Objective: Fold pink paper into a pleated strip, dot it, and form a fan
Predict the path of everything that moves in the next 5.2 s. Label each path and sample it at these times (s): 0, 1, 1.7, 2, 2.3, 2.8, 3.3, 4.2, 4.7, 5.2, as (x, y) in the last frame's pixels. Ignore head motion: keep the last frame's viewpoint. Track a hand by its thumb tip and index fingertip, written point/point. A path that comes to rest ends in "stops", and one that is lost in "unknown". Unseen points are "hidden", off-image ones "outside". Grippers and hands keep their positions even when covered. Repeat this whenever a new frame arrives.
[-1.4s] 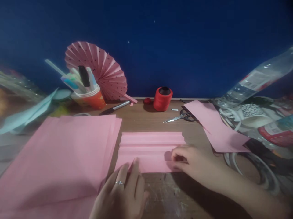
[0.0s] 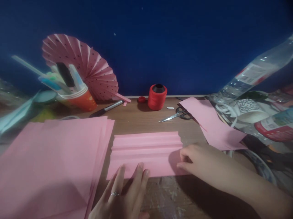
pleated pink paper sheet: (147, 155) (148, 154) (147, 156) (148, 154) (146, 155) (144, 161) (144, 160) (147, 148) (153, 149) (150, 148)
left hand: (139, 201)/(148, 176) (139, 204)/(152, 177) (146, 209)/(151, 175) (140, 207)/(151, 174) (151, 207)/(153, 171) (127, 217)/(128, 180) (112, 216)/(111, 186) (137, 168)/(141, 164) (145, 174)/(142, 166) (141, 166)/(142, 160)
right hand: (182, 164)/(191, 170) (191, 160)/(202, 161) (177, 182)/(179, 185) unknown

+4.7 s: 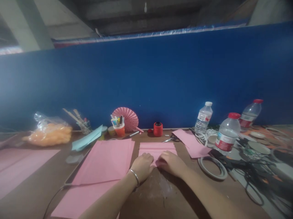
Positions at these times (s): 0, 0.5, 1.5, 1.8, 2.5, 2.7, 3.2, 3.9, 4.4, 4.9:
left hand: (154, 165)/(152, 163) (152, 161)/(152, 160) (153, 160)/(152, 162) (149, 159)/(152, 161) (151, 163)/(153, 163) (151, 161)/(154, 163) (161, 170)/(163, 162) (162, 180)/(162, 163) (163, 178)/(162, 162) (160, 172)/(161, 160)
right hand: (159, 162)/(162, 164) (162, 159)/(163, 162) (162, 159)/(162, 161) (163, 156)/(163, 159) (165, 155)/(164, 156) (166, 155)/(168, 158) stops

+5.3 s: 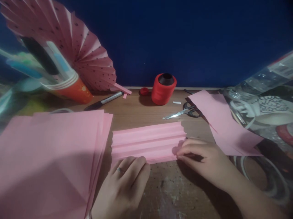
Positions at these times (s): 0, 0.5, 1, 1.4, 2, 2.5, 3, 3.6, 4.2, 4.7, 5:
pleated pink paper sheet: (149, 144) (149, 143) (149, 144) (148, 144) (149, 143) (149, 143) (149, 143) (150, 142) (148, 148) (146, 152) (147, 155)
left hand: (141, 175)/(151, 167) (140, 172)/(151, 162) (140, 172)/(152, 162) (142, 168)/(153, 162) (142, 167)/(155, 159) (141, 169)/(155, 159) (143, 168)/(155, 158) (134, 170)/(155, 159) (147, 176)/(150, 170) (147, 196)/(148, 171) (117, 205)/(119, 176)
right hand: (182, 155)/(180, 159) (181, 153)/(179, 157) (182, 152)/(180, 157) (183, 153)/(183, 158) (184, 153)/(184, 159) (182, 152)/(183, 157) (182, 150)/(191, 154) (200, 142)/(191, 140) (166, 140)/(172, 158) (172, 135)/(179, 153) (171, 137)/(179, 154)

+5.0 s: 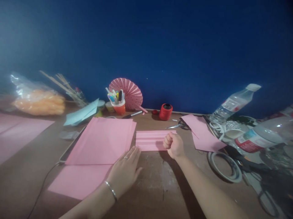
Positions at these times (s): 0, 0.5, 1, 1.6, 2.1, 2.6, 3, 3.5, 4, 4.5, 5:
pleated pink paper sheet: (157, 141) (159, 140) (154, 138) (155, 137) (155, 137) (156, 138) (160, 136) (165, 141) stops
left hand: (139, 166)/(142, 150) (138, 155)/(140, 156) (152, 165)/(160, 166) (149, 161)/(159, 163) (149, 162)/(159, 164) (153, 161)/(154, 161) (150, 153)/(152, 155) (148, 153)/(151, 153) (148, 151)/(151, 153) stops
right hand: (169, 132)/(173, 142) (152, 149)/(152, 151) (162, 148)/(158, 146) (159, 158)/(157, 159) (158, 156)/(157, 157) (158, 157)/(156, 151) (159, 152)/(156, 150) (160, 150)/(160, 152) (159, 149)/(159, 152) (160, 148)/(163, 153) (159, 149)/(158, 151)

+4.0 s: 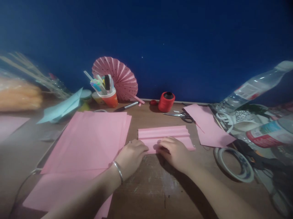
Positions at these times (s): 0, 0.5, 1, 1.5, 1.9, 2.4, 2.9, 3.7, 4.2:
pleated pink paper sheet: (165, 138) (165, 138) (165, 138) (166, 138) (166, 138) (166, 140) (167, 147) (158, 147) (158, 147)
left hand: (146, 151)/(149, 153) (145, 150)/(150, 152) (146, 150)/(151, 152) (141, 150)/(147, 153) (138, 161)/(150, 153) (132, 164)/(144, 157) (133, 171)/(143, 160) (157, 166)/(161, 162) (151, 168)/(155, 165)
right hand: (159, 148)/(159, 151) (159, 146)/(163, 153) (159, 147)/(157, 150) (157, 152)/(152, 152) (159, 153)/(152, 152) (160, 157)/(152, 153) (161, 175)/(162, 155) (169, 159)/(171, 158) (185, 155)/(187, 150)

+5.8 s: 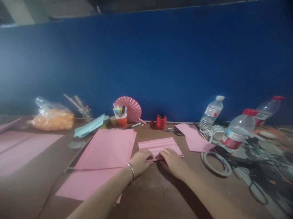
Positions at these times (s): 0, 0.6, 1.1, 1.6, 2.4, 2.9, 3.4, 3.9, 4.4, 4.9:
pleated pink paper sheet: (159, 148) (160, 148) (160, 148) (161, 148) (164, 150) (164, 153) (162, 153) (162, 151) (161, 151) (163, 155)
left hand: (152, 162)/(153, 160) (150, 159)/(152, 159) (150, 158)/(151, 160) (151, 158)/(152, 156) (152, 160)/(153, 152) (147, 158)/(150, 153) (153, 157)/(153, 153) (152, 160)/(157, 159) (150, 158)/(153, 159) (154, 160)/(156, 164)
right hand: (161, 161)/(160, 159) (160, 158)/(159, 160) (160, 158)/(159, 160) (159, 157)/(162, 159) (163, 154)/(165, 157) (164, 159)/(163, 160) (165, 152)/(162, 150) (162, 155)/(159, 154) (162, 151)/(159, 156) (170, 170)/(163, 166)

